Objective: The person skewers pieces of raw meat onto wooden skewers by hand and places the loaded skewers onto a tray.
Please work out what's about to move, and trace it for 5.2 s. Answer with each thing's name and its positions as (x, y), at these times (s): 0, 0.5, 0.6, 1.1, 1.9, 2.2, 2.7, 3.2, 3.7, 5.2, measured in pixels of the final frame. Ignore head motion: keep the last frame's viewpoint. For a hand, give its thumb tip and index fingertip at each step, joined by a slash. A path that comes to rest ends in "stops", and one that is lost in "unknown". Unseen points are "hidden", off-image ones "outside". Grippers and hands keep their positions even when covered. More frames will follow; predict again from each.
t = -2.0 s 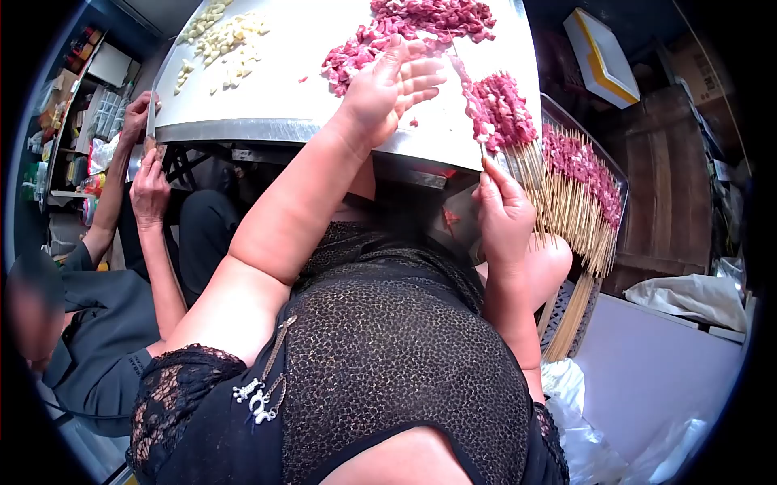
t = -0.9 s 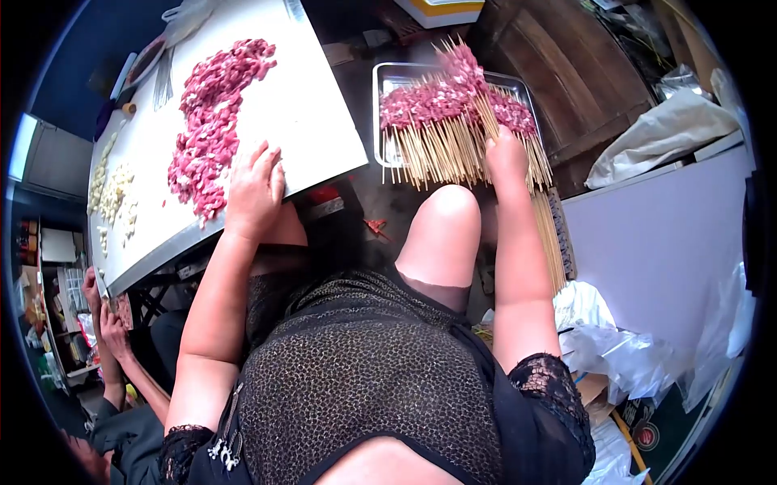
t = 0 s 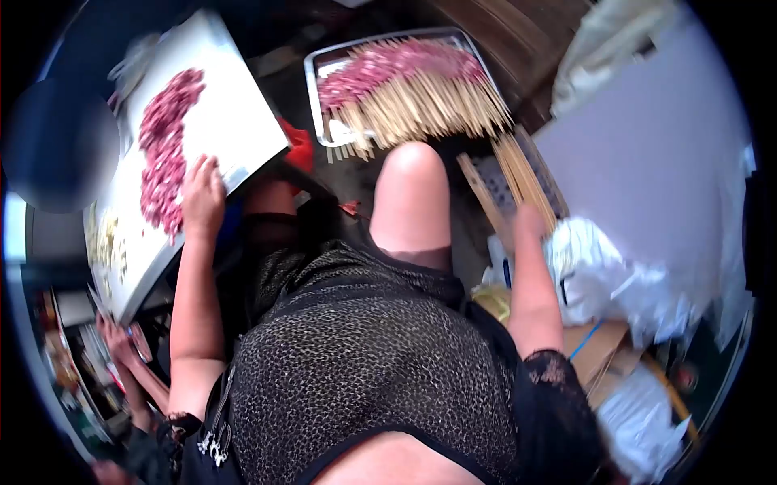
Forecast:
bunch of empty wooden skewers: hidden (519, 188) (514, 182) (217, 83) (213, 151) (212, 164) (212, 159) (214, 151) (217, 153) (213, 171)
wooden skewer: hidden hidden hidden hidden (186, 183) (187, 195) (186, 196) (187, 189) (191, 180) (187, 202)
left hand: (214, 173)/(212, 159) (186, 192)/(170, 177) (177, 200)/(143, 187) (168, 169)/(166, 176) (133, 176)/(134, 171) (126, 183)/(127, 180) (129, 190)/(128, 183) (131, 188)/(133, 180) (137, 190)/(152, 176) (131, 194)/(139, 184)
right hand: (525, 211)/(526, 213) (539, 209)/(542, 210) (538, 199)/(541, 199) (235, 137)/(242, 133) (240, 201)/(239, 198) (241, 207)/(238, 203) (241, 205)/(240, 202) (245, 201)/(240, 196) (245, 198)/(237, 190) (242, 212)/(236, 207)

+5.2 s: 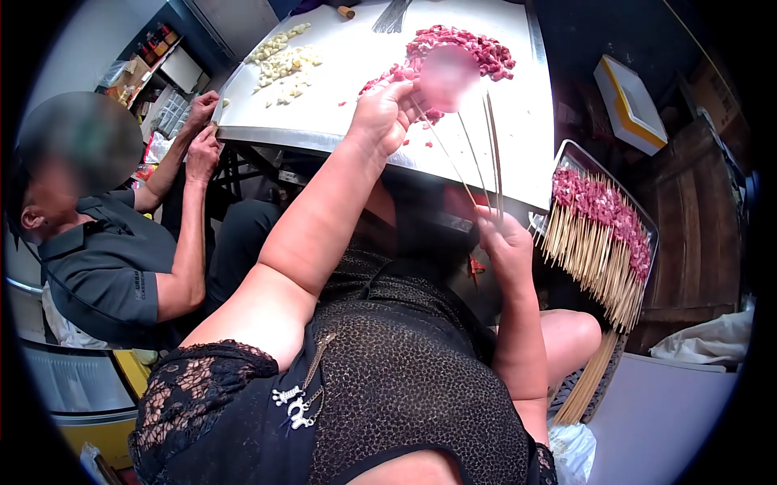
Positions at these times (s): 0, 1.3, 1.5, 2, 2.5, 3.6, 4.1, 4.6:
bunch of empty wooden skewers: (497, 164) (506, 163) (507, 163) (514, 162) (513, 159) (516, 162) (550, 152) (526, 153)
wooden skewer: (446, 152) (453, 147) (454, 147) (457, 150) (463, 147) (456, 148) (492, 118) (472, 126)
piece of raw meat: (410, 90) (410, 84) (411, 84) (419, 90) (432, 89) (437, 95) (494, 128) (472, 132)
left hand: (403, 77)/(417, 79) (406, 81)/(424, 82) (403, 81)/(422, 85) (413, 88)/(429, 91) (426, 87)/(444, 89) (427, 92)/(449, 97) (451, 115)/(459, 107) (397, 61)/(393, 67)
right hand: (483, 220)/(479, 209) (493, 219)/(487, 209) (494, 222)/(489, 212) (498, 221)/(493, 211) (496, 217)/(491, 207) (480, 216)/(475, 207) (499, 191)/(493, 182) (489, 192)/(481, 185)

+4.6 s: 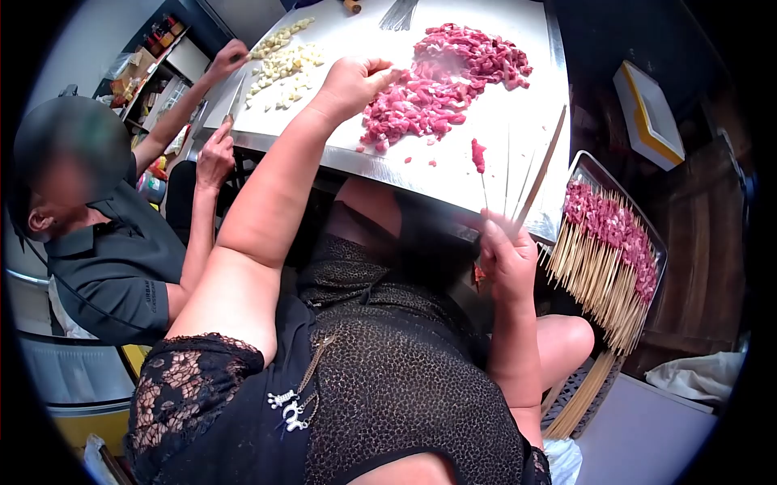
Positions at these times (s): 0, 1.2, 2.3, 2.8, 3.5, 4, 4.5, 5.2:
bunch of empty wooden skewers: (535, 182) (520, 180) (517, 181) (572, 195) (541, 195) (519, 187) stops
wooden skewer: (478, 148) (459, 161) (461, 167) (513, 153) (489, 160) (466, 172) (468, 170) (469, 167)
piece of raw meat: (478, 155) (461, 167) (466, 179) (513, 166) (491, 168) (470, 185) stops
piece of raw meat: hidden (446, 107) (433, 100) (511, 136) (483, 139) (458, 161) (460, 159) (464, 155)
left hand: (398, 70)/(395, 75) (453, 104)/(465, 107) (419, 90)/(447, 92) (481, 136)/(487, 117) (444, 71)/(442, 76) (436, 87)/(442, 84) (446, 101)/(449, 93) (439, 95)/(451, 96)
right hand: (491, 223)/(484, 213) (475, 234)/(469, 224) (488, 240)/(483, 229) (513, 234)/(509, 222) (502, 234)/(497, 223) (489, 247)/(485, 238) stops

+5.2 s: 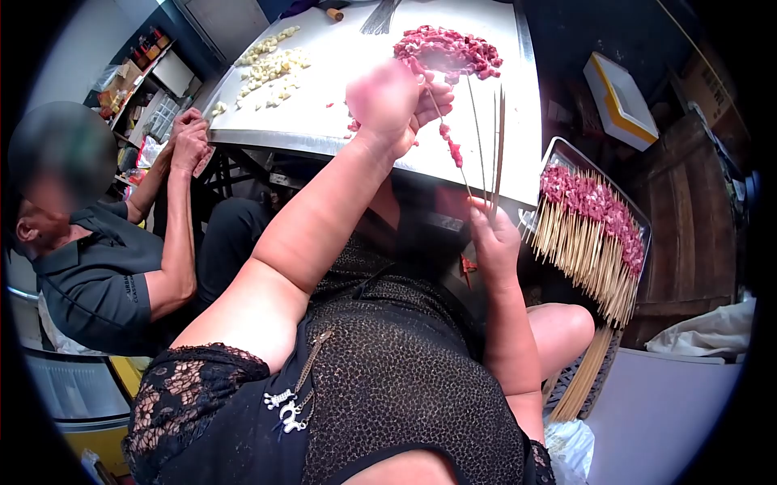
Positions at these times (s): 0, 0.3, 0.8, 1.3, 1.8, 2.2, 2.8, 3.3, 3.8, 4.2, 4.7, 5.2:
bunch of empty wooden skewers: (499, 158) (505, 153) (496, 155) (497, 155) (529, 152) (544, 150) (541, 157) (526, 163) (531, 161) (532, 159) (507, 160) (493, 160)
wooden skewer: (450, 141) (452, 138) (448, 145) (439, 147) (472, 129) (490, 117) (488, 124) (475, 134) (480, 137) (482, 136) (454, 140) (442, 144)
piece of raw meat: (455, 153) (457, 151) (453, 155) (441, 154) (473, 139) (492, 136) (491, 144) (479, 150) (484, 154) (486, 153) (460, 157) (450, 162)
piece of raw meat: (422, 78) (427, 75) (423, 80) (430, 125) (470, 112) (488, 99) (486, 107) (471, 116) (477, 119) (479, 116) (447, 124) (436, 131)
left hand: (420, 77)/(431, 78) (425, 74)/(436, 75) (413, 76)/(429, 77) (414, 90)/(429, 96) (456, 80)/(470, 87) (435, 92)/(429, 88) (430, 76)/(428, 71) (435, 71)/(442, 74) (423, 81)/(427, 68) (416, 114)/(423, 110) (417, 79)/(424, 79) (406, 73)/(420, 75)
right hand: (475, 211)/(470, 201) (479, 209)/(473, 201) (479, 211)/(474, 202) (463, 211)/(456, 205) (481, 196)/(475, 188) (497, 191)/(490, 182) (496, 199)/(490, 190) (490, 204)/(485, 197) (492, 207)/(487, 199) (495, 205)/(489, 197) (478, 209)/(471, 202) (471, 213)/(464, 207)

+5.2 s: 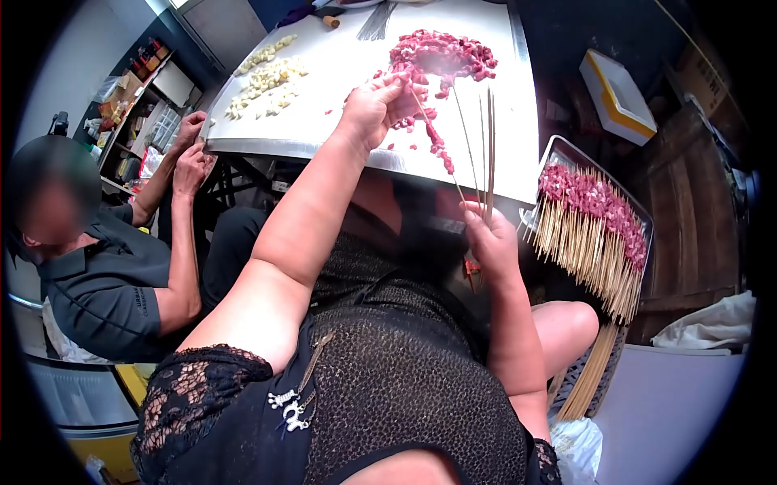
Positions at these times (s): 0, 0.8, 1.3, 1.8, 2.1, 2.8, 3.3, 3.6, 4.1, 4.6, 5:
bunch of empty wooden skewers: (489, 160) (542, 152) (549, 153) (543, 148) (539, 146) (507, 158) (507, 158) (507, 158) (516, 157) (493, 157) (538, 121)
wooden skewer: (438, 147) (487, 131) (497, 128) (488, 129) (483, 129) (456, 144) (460, 145) (460, 142) (464, 138) (458, 152) (516, 125)
piece of raw meat: (447, 164) (491, 148) (501, 146) (497, 144) (494, 142) (465, 161) (469, 163) (467, 161) (469, 159) hidden hidden
left hand: (400, 78)/(414, 79) (391, 98)/(400, 88) (443, 95)/(437, 92) (451, 80)/(450, 75) (445, 70)/(446, 70) (420, 76)/(431, 76) (426, 74)/(436, 78) (426, 75)/(440, 79) (451, 100)/(466, 102) (450, 100)/(463, 108) (429, 55)/(432, 59)
right hand: (470, 214)/(463, 208) (501, 205)/(495, 196) (508, 202)/(503, 193) unknown

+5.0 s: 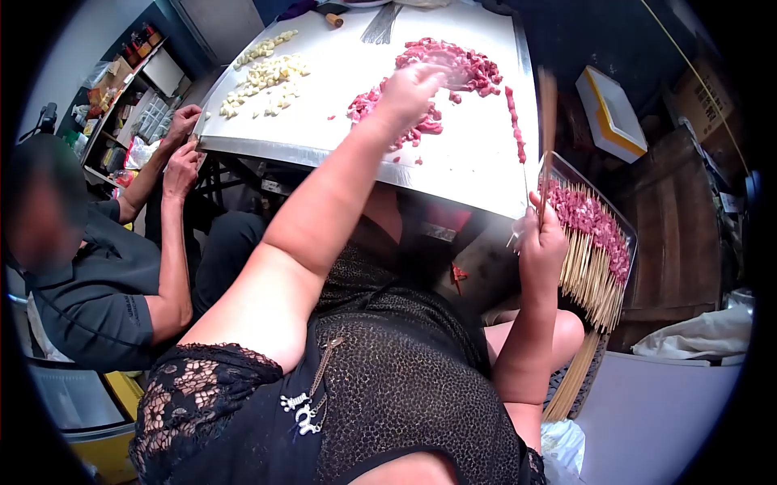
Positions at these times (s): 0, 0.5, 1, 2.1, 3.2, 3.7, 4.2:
bunch of empty wooden skewers: (548, 152) (493, 257) (491, 163) (509, 177) (504, 184) (500, 182) (498, 172)
wooden skewer: hidden hidden (465, 152) (467, 166) (461, 170) (458, 174) (456, 160)
piece of raw meat: hidden (415, 95) (424, 90) (435, 93) (437, 116) (442, 122) (448, 132)
left hand: (448, 73)/(448, 76) (415, 97)/(416, 98) (413, 86)/(427, 85) (435, 91)/(440, 85) (425, 96)/(443, 105) (433, 111)/(449, 120) (440, 121)/(454, 132)
right hand: (530, 213)/(530, 200) (470, 295)/(454, 294) (478, 213)/(467, 215) (495, 234)/(492, 225) (481, 239)/(479, 228) (472, 238)/(468, 229) (470, 223)/(464, 216)

